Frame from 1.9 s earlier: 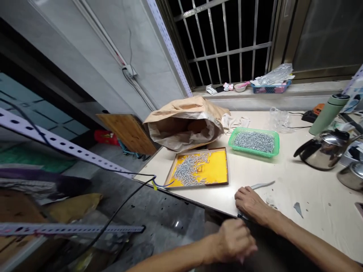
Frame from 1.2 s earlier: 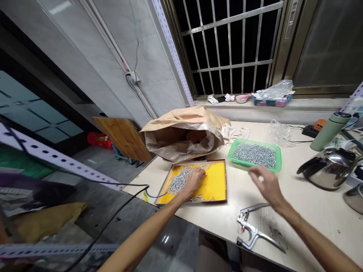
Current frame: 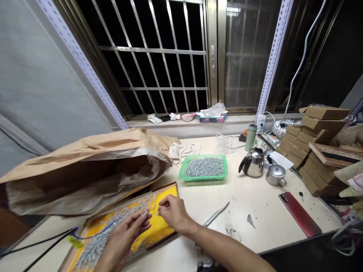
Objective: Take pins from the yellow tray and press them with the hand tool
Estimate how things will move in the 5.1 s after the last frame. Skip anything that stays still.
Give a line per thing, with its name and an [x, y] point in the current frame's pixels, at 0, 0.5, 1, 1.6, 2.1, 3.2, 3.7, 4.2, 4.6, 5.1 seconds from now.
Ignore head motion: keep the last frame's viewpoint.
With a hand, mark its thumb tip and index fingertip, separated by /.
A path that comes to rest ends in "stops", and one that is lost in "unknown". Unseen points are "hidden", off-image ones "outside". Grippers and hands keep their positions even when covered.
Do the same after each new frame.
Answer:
silver hand press pliers: [210, 234] [211, 239] [214, 239] [214, 237] [220, 233] [217, 228] [214, 235] [219, 231] [219, 230] [219, 233]
small metal pin: [149, 215] [199, 246] [204, 252] [203, 251] hidden hidden hidden hidden [187, 169] hidden
left hand: [154, 215]/[148, 213] [201, 246]/[196, 255] [208, 252]/[198, 262] [210, 253]/[200, 260] [217, 248]/[215, 234] [226, 264]/[226, 238] [202, 248]/[198, 252] [199, 219]/[196, 221] [183, 174]/[185, 173] [144, 212]/[148, 215]
right hand: [162, 208]/[159, 205] [222, 231]/[217, 229] [230, 240]/[225, 239] [228, 246]/[217, 211] [228, 242]/[223, 225] [227, 226]/[225, 223] [223, 238]/[223, 238] [230, 226]/[230, 233] [231, 226]/[229, 230] [230, 230]/[227, 227]

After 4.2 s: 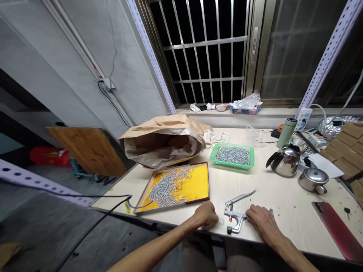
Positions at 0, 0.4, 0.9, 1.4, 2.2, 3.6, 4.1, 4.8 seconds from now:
small metal pin: hidden hidden hidden hidden [229, 219] [232, 223] [228, 228] [232, 224]
left hand: [223, 197]/[220, 198] [214, 156]/[215, 156] [185, 177]/[186, 181] [190, 175]/[192, 176] [231, 218]/[227, 221] [235, 225]/[229, 227] [239, 228]/[224, 230] [239, 225]/[230, 230]
right hand: [250, 213]/[249, 218] [251, 213]/[248, 216] [249, 216]/[247, 212] [250, 215]/[245, 211] [250, 215]/[248, 213] [250, 214]/[250, 218] [248, 217]/[250, 220] [250, 211]/[248, 209]

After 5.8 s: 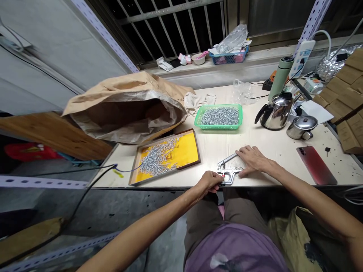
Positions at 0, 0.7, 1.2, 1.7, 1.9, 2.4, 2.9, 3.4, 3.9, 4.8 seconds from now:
left hand: [223, 178]/[221, 181] [223, 179]/[219, 181] [222, 179]/[218, 181] [227, 172]/[226, 167] [233, 177]/[235, 165] [223, 163]/[221, 166] [224, 175]/[217, 182] [220, 173]/[217, 175] [225, 178]/[216, 182] [222, 176]/[218, 181]
right hand: [237, 173]/[235, 154] [240, 167]/[238, 162] [240, 167]/[237, 162] [240, 171]/[239, 163] [241, 173]/[239, 162] [241, 175]/[239, 162] [241, 177]/[239, 162] [244, 177]/[239, 156] [235, 179]/[239, 159] [244, 177]/[240, 159]

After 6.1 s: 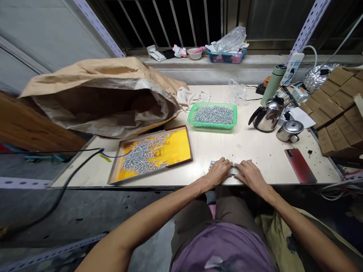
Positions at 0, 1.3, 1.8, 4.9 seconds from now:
silver hand press pliers: [233, 169] [224, 170] [221, 167] [218, 162]
left hand: [230, 173]/[231, 169] [211, 174]/[209, 176] [210, 172]/[207, 176] [163, 141]/[167, 141]
right hand: [236, 174]/[235, 167] [236, 159]/[234, 161] [233, 152]/[231, 156] [224, 170]/[226, 165]

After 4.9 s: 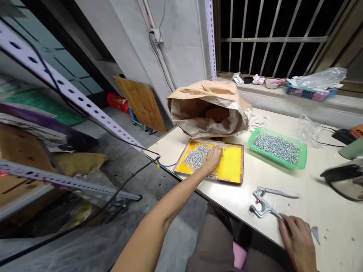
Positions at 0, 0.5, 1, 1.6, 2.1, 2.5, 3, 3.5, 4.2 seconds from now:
silver hand press pliers: [269, 204] [268, 202] [263, 208] [268, 204] [268, 203] [265, 204] stops
small metal pin: hidden [228, 162] [239, 178] [256, 202] [256, 204] [255, 208] [253, 210] [256, 209] [256, 212]
left hand: [219, 153]/[221, 154] [227, 164]/[229, 166] [241, 188]/[238, 189] [259, 203]/[254, 204] [258, 204]/[253, 207] [260, 211]/[251, 210] [259, 214]/[251, 212] [262, 216]/[252, 214] [261, 213]/[252, 215]
right hand: [280, 223]/[279, 215] [284, 222]/[284, 210] [223, 166]/[223, 145] [282, 220]/[278, 211] [280, 217]/[273, 209] [281, 218]/[271, 208] [278, 217]/[270, 208] [275, 224]/[274, 188] [274, 217]/[277, 202]

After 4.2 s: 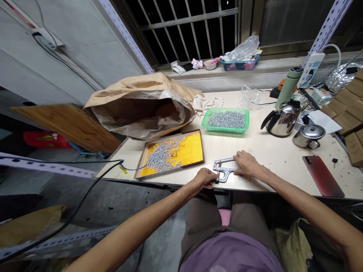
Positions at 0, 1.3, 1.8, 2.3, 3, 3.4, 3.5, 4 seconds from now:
silver hand press pliers: [226, 168] [228, 167] [226, 168] [227, 169] [237, 168] [238, 168] [239, 168] [226, 164]
left hand: [222, 174]/[215, 179] [236, 175]/[238, 165] [223, 175]/[221, 174] [223, 168]/[219, 165] [189, 121]/[190, 125] [182, 138]/[183, 138] [182, 139]/[184, 138] [191, 147]/[187, 149]
right hand: [234, 172]/[235, 161] [237, 167]/[237, 162] [233, 163]/[231, 161] [235, 172]/[232, 173] [243, 176]/[240, 171] unknown

